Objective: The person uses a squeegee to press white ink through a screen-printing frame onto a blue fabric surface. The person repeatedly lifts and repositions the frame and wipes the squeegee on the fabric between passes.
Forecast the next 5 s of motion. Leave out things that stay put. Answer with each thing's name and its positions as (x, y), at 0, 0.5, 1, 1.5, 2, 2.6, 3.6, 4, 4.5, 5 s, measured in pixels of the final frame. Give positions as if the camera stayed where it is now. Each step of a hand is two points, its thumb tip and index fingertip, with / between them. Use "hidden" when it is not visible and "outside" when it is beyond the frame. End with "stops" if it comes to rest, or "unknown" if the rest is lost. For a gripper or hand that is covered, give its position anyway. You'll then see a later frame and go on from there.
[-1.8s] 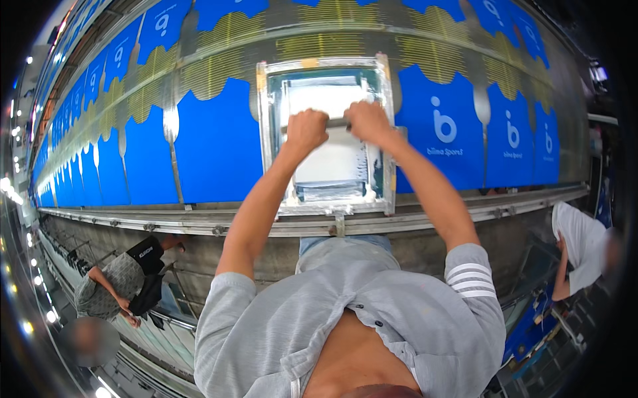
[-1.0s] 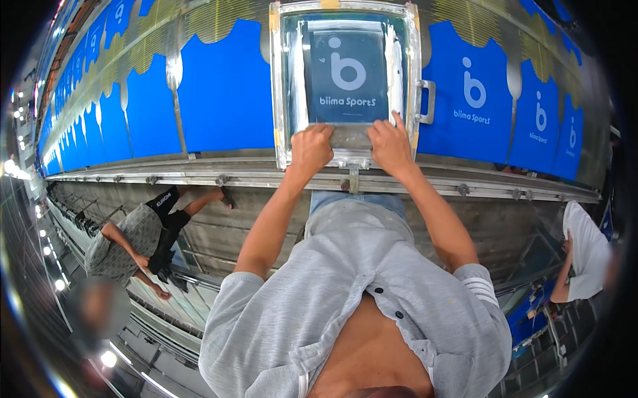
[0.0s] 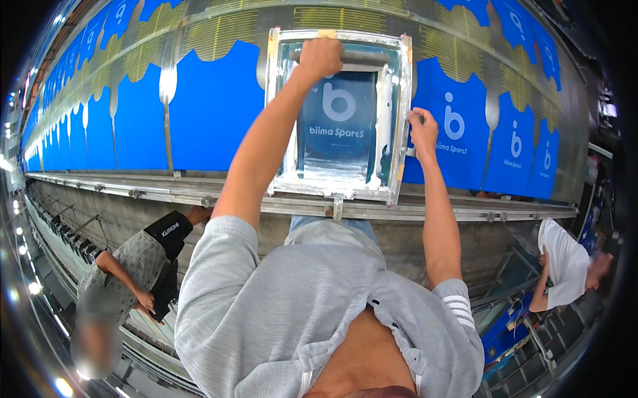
metal screen-printing frame: (339, 114) (333, 109) (233, 107) (230, 111) (217, 112) (214, 114) (228, 112) (227, 113) (229, 109) (152, 114)
gray squeegee: (341, 62) (325, 175) (184, 118) (199, 134) (215, 147) (220, 71) (216, 137) (217, 72) (205, 165) (144, 162)
left hand: (331, 59)/(334, 56) (317, 182)/(327, 166) (185, 133)/(183, 132) (193, 147)/(194, 147) (197, 155)/(204, 145) (201, 78)/(204, 77) (202, 138)/(213, 129) (208, 75)/(213, 70) (198, 171)/(203, 157) (136, 168)/(141, 157)
right hand: (410, 112)/(412, 112) (412, 99)/(412, 101) (294, 95)/(298, 95) (289, 93)/(297, 95) (271, 89)/(283, 86) (240, 68)/(238, 67) (287, 99)/(293, 99) (286, 97)/(292, 98) (286, 86)/(293, 89) (183, 105)/(188, 106)

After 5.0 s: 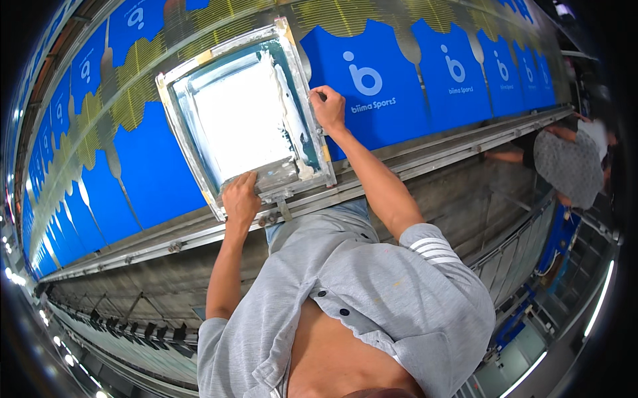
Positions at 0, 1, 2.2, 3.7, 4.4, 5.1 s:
metal screen-printing frame: (246, 119) (249, 129) (258, 126) (169, 158) (160, 164) (165, 160)
gray squeegee: (261, 180) (232, 70) (257, 153) (177, 209) (167, 192) (151, 122)
left hand: (250, 193)/(255, 175) (209, 83)/(213, 80) (242, 157)/(246, 145) (172, 215)/(174, 209) (159, 201)/(163, 192) (141, 138)/(142, 137)
right hand: (311, 93)/(312, 94) (256, 61)/(250, 60) (317, 93)/(323, 91) (205, 125)/(211, 122) (182, 143)/(190, 131) (166, 118)/(161, 112)

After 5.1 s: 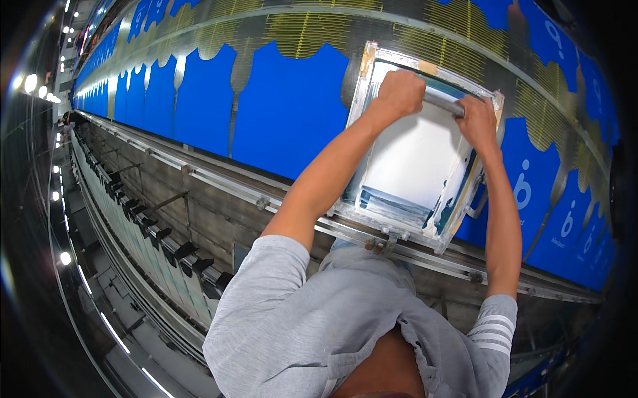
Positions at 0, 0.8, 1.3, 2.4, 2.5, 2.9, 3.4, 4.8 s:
gray squeegee: (440, 100) (396, 194) (425, 103) (388, 206) (391, 208) (396, 202) (418, 161) (411, 194)
left hand: (412, 99)/(410, 97) (381, 197)/(389, 186) (409, 99)/(406, 94) (381, 210)/(388, 203) (385, 213)/(389, 208) (392, 205)/(392, 204) (402, 162)/(405, 156) (402, 197)/(407, 189)
right hand: (458, 117)/(459, 106) (445, 184)/(463, 168) (484, 169)/(483, 168) (486, 167)/(484, 166) (490, 172)/(487, 170) (491, 164)/(488, 162) (433, 177)/(437, 164) (486, 172)/(494, 168)

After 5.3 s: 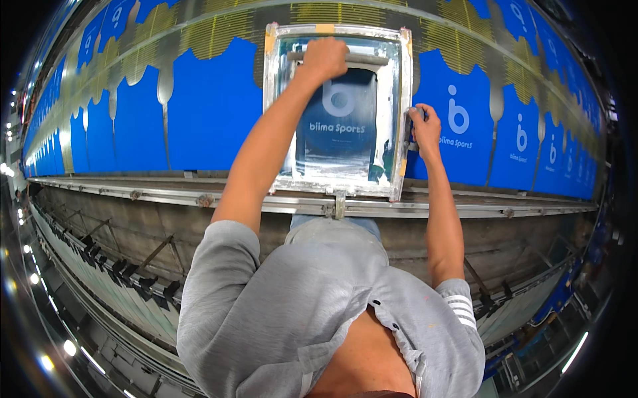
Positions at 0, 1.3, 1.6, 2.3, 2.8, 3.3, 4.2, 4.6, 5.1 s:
metal screen-printing frame: (337, 111) (249, 102) (222, 110) (222, 110) (222, 110) (235, 111) (188, 114) (154, 121) (146, 126)
gray squeegee: (339, 60) (229, 159) (226, 144) (221, 96) (228, 159) (223, 92) (177, 171) (147, 170) (151, 160)
left hand: (335, 63)/(343, 53) (224, 162)/(226, 160) (221, 152)/(222, 148) (205, 101)/(206, 101) (216, 172)/(219, 165) (207, 99)/(210, 90) (175, 176)/(177, 164) (141, 173)/(145, 165) (143, 165)/(149, 158)
right hand: (411, 109)/(415, 108) (316, 92)/(316, 92) (250, 115)/(255, 103) (239, 95)/(236, 92) (228, 172)/(239, 155) (293, 97)/(302, 95) (245, 98)/(249, 96) (190, 106)/(196, 107) (162, 117)/(170, 108)

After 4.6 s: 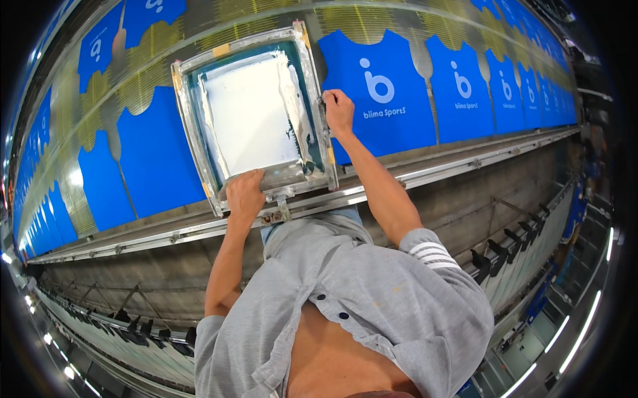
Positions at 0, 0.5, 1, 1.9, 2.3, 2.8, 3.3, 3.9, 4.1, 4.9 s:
metal screen-printing frame: (255, 117) (256, 120) (256, 120) (256, 120) (259, 122) (261, 122) (172, 147) (175, 148) (165, 153) (165, 153)
gray squeegee: (265, 180) (265, 168) (248, 59) (269, 173) (238, 66) (271, 178) (184, 203) (176, 199) (173, 182) (170, 172)
left hand: (255, 187)/(261, 175) (252, 176)/(259, 165) (223, 72)/(228, 66) (264, 176)/(266, 168) (233, 72)/(237, 62) (264, 188)/(266, 171) (175, 209)/(179, 195) (170, 206)/(174, 198) (164, 191)/(167, 188) (157, 182)/(159, 177)
right hand: (327, 91)/(327, 94) (297, 103)/(302, 93) (269, 58)/(263, 56) (326, 95)/(342, 83) (330, 97)/(338, 97) (332, 84)/(336, 82) (230, 116)/(232, 115) (222, 118)/(227, 116) (175, 154)/(179, 144) (186, 169)/(183, 167)

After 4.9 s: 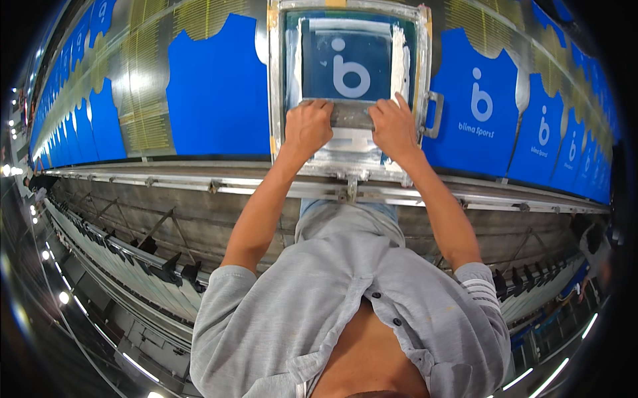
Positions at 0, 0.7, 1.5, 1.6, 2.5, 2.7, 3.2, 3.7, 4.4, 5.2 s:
metal screen-printing frame: (349, 88) (347, 86) (351, 84) (353, 84) (238, 90) (235, 92) (218, 95) (218, 95) (218, 95) (240, 91)
gray squeegee: (351, 113) (350, 129) (342, 160) (340, 158) (250, 81) (262, 64) (224, 133) (228, 35) (237, 142) (227, 75)
left hand: (324, 117)/(327, 112) (333, 134)/(332, 121) (335, 167)/(345, 151) (335, 163)/(345, 148) (248, 82)/(259, 82) (257, 63)/(269, 66) (216, 138)/(222, 133) (205, 44)/(210, 42) (227, 144)/(232, 140) (223, 81)/(226, 76)
right hand: (378, 119)/(374, 116) (428, 88)/(430, 85) (438, 77)/(439, 75) (443, 76)/(441, 76) (310, 75)/(313, 75) (307, 75)/(312, 76) (232, 120)/(239, 110) (249, 35)/(246, 30) (240, 124)/(255, 102) (305, 70)/(310, 76)

